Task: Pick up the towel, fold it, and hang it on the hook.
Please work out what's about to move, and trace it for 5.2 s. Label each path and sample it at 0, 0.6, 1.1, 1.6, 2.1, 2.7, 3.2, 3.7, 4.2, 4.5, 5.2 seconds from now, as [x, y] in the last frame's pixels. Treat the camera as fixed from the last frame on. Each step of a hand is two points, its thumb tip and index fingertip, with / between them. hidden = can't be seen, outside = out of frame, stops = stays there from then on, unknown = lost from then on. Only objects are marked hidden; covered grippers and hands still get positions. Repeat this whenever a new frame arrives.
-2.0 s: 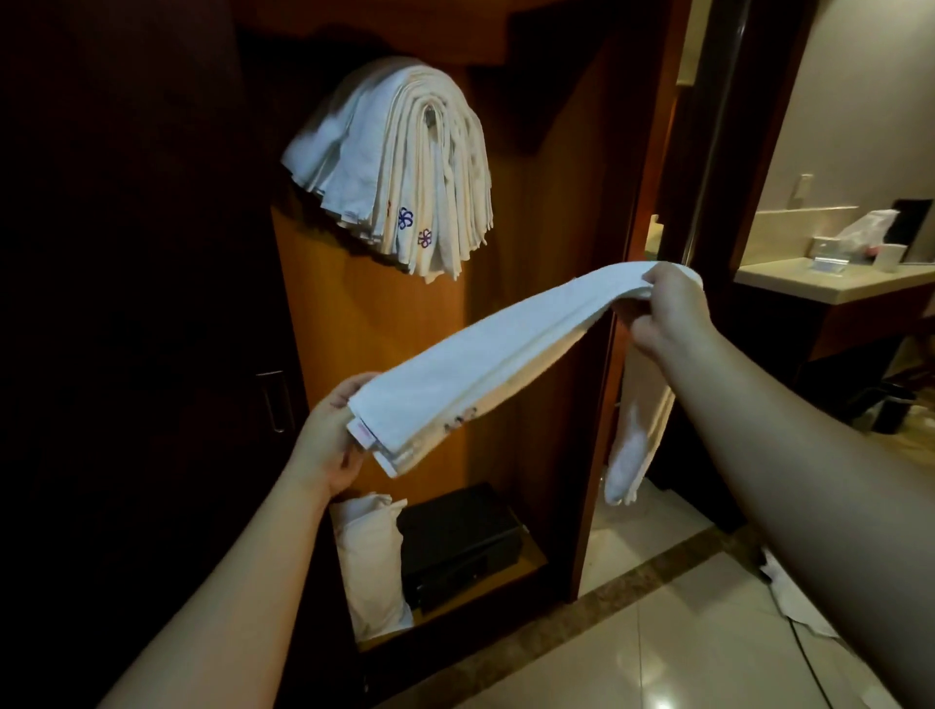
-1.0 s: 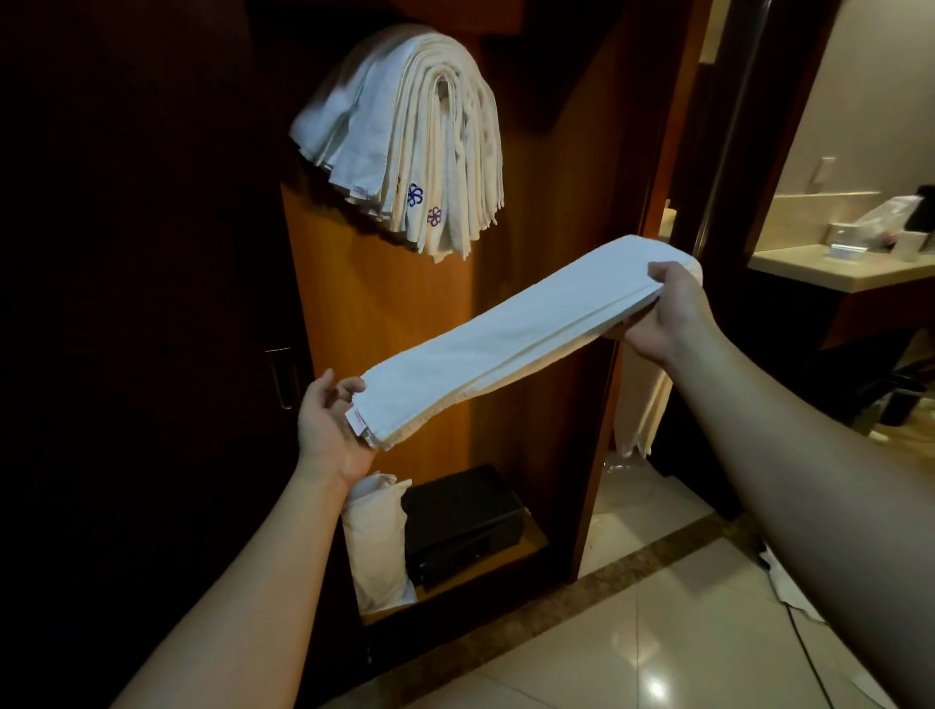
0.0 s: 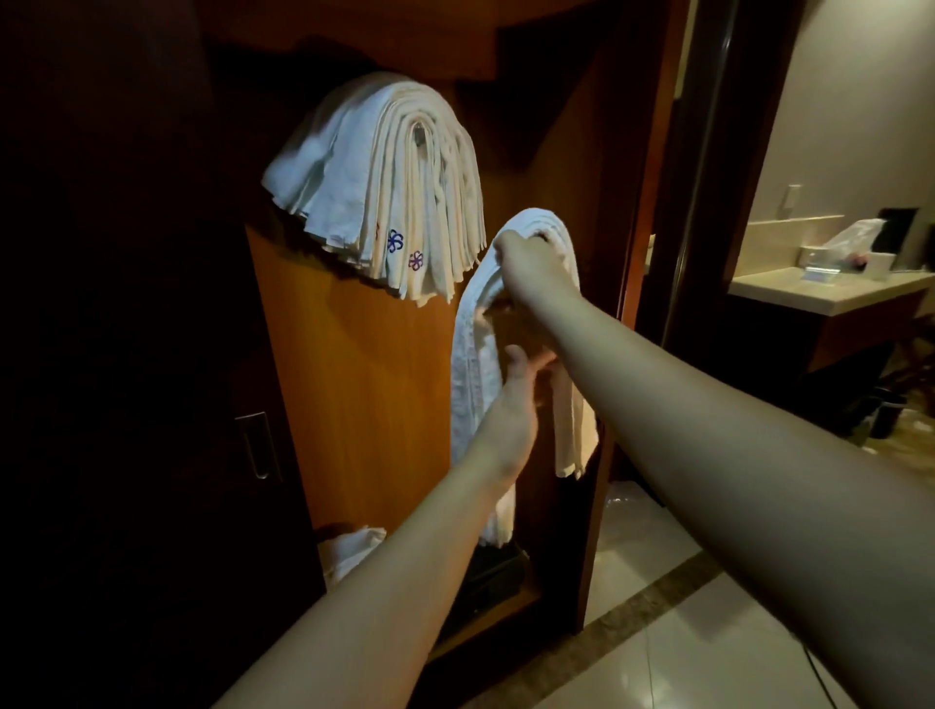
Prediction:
white towel with blue flower: [529, 224] [469, 213] [443, 127] [415, 57] [410, 74] stops
left hand: [519, 344]/[560, 349] [405, 221]/[425, 236] [377, 102]/[383, 136] [362, 26]/[369, 74] [352, 53]/[360, 89] [352, 133]/[350, 163] [403, 282]/[383, 275] [571, 469]/[558, 451] [760, 538]/[742, 529] [819, 553]/[799, 547] [846, 559]/[831, 559]
right hand: [499, 242]/[493, 262] [534, 188]/[529, 234] [499, 109]/[498, 136] [455, 37]/[456, 67] [443, 64]/[435, 100] [465, 124]/[459, 146] [476, 279]/[483, 276] [615, 498]/[620, 477] [835, 599]/[843, 596] [907, 617]/[921, 630] [922, 613]/[934, 627]

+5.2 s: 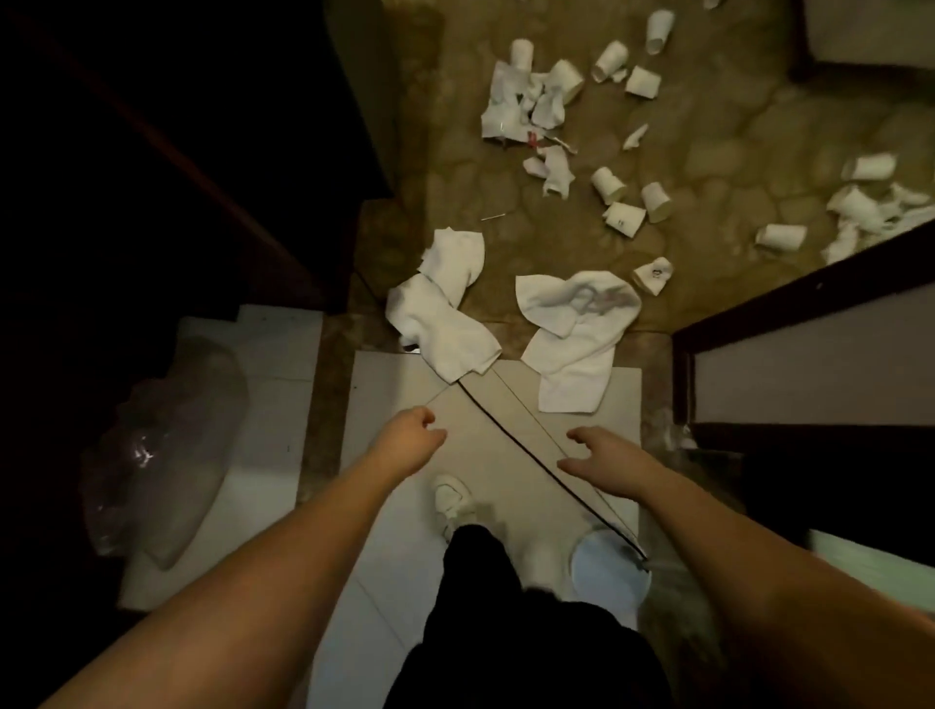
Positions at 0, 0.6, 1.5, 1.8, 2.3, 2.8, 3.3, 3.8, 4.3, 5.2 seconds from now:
white towel with red flower: [441, 304] [441, 304] [442, 280] [460, 249] [406, 184] outside hidden hidden hidden hidden
left hand: [445, 429]/[430, 418] [458, 356]/[447, 367] [428, 301]/[415, 303] [404, 220]/[412, 223] outside unknown
right hand: [558, 463]/[570, 433] [493, 358]/[504, 352] [495, 286]/[500, 289] [494, 197]/[496, 202] outside unknown

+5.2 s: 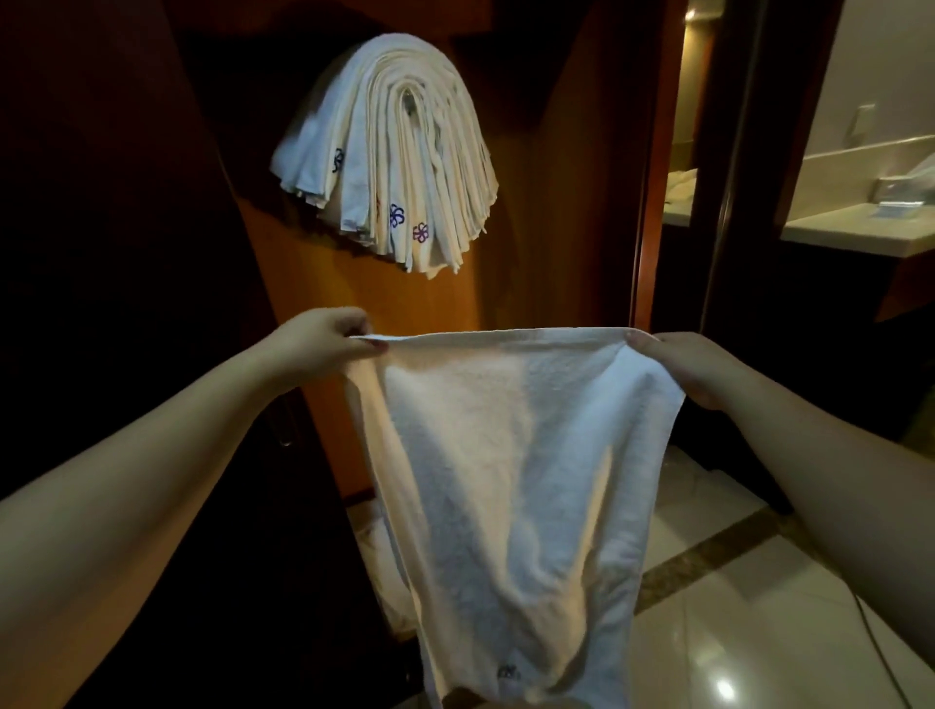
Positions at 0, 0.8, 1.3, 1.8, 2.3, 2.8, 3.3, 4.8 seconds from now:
white towel with red flower: [511, 512] [429, 511] [424, 498] [433, 458] [473, 470] [476, 475] [471, 473] [503, 497]
left hand: [386, 344]/[374, 352] [408, 328]/[408, 347] [419, 336]/[434, 331] [429, 324]/[446, 307] [440, 311]/[449, 302] [466, 312]/[478, 299] [444, 313]/[451, 305] [412, 402]/[411, 383]
right hand: [624, 329]/[625, 354] [472, 363]/[451, 358] [437, 354]/[423, 347] [443, 304]/[436, 314] [457, 303]/[450, 307] [470, 289]/[466, 304] [469, 318]/[474, 329] [589, 343]/[569, 343]

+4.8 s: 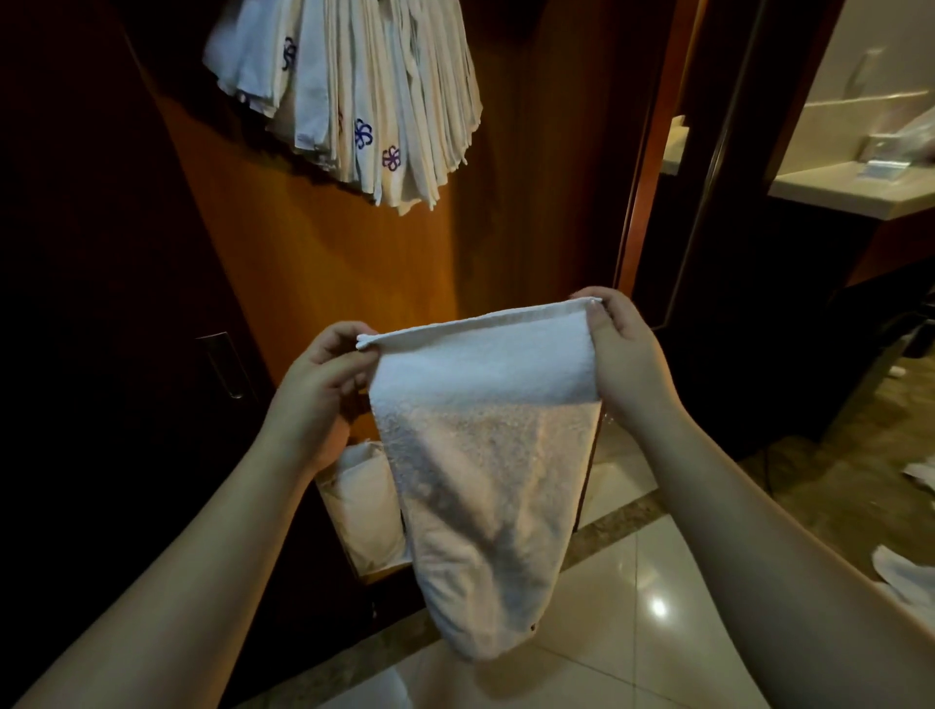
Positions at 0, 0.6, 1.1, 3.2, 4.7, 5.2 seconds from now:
white towel with red flower: [485, 468] [455, 532] [471, 500] [512, 528] [511, 431] [486, 430]
left hand: [381, 357]/[380, 336] [377, 404]/[370, 387] [384, 405]/[408, 406] [478, 409]/[487, 389] [501, 283]/[490, 293] [456, 253]/[440, 269]
right hand: [590, 295]/[566, 294] [559, 391]/[526, 399] [541, 381]/[506, 394] [528, 416]/[498, 408] [550, 357]/[490, 391] [514, 420]/[540, 382]

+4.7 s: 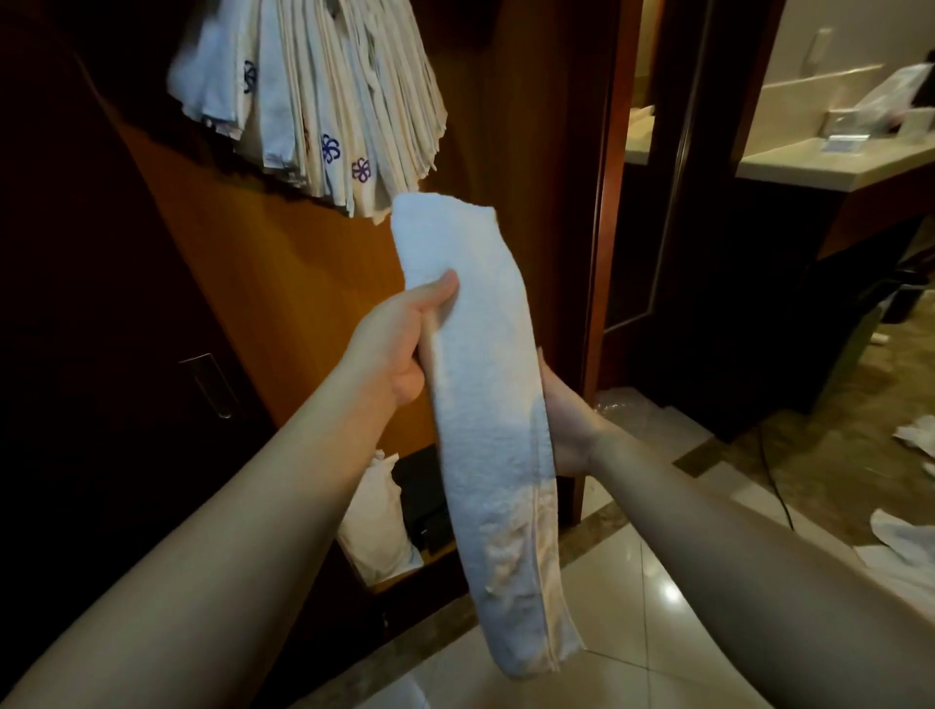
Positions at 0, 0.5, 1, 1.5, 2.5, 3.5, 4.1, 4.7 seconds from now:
white towel with red flower: [489, 424] [465, 425] [454, 404] [457, 400] [452, 371] [475, 251] [469, 257] [495, 251]
left hand: [465, 282]/[458, 293] [422, 257]/[409, 273] [429, 245]/[417, 256] [403, 215]/[399, 228] [396, 269]/[400, 310] [446, 319]/[446, 337] [515, 358]/[482, 337] [409, 326]/[399, 316]
right hand: [523, 350]/[469, 388] [490, 413]/[515, 375] [467, 399]/[478, 396] [481, 373]/[486, 361] [465, 339]/[427, 362] [486, 213]/[470, 249] [456, 221]/[470, 254] [449, 241]/[461, 286]

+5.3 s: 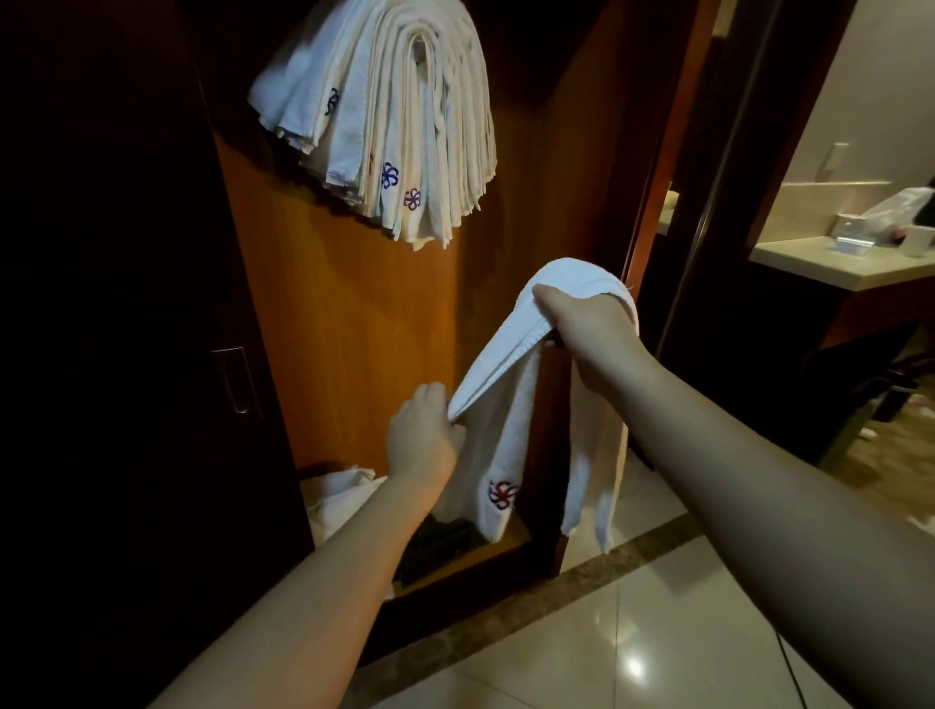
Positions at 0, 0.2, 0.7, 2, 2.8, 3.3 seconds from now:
white towel with red flower: [562, 281] [579, 278] [575, 277] [566, 336] [552, 230] [544, 168]
left hand: [451, 422]/[452, 414] [409, 412]/[411, 404] [375, 415]/[377, 407] [322, 400]/[345, 377] [426, 432]/[414, 415] [525, 253]/[517, 273]
right hand: [534, 286]/[541, 313] [557, 277]/[559, 302] [583, 268]/[596, 277] [613, 325]/[600, 325] [550, 221]/[543, 239] [518, 145]/[504, 178]

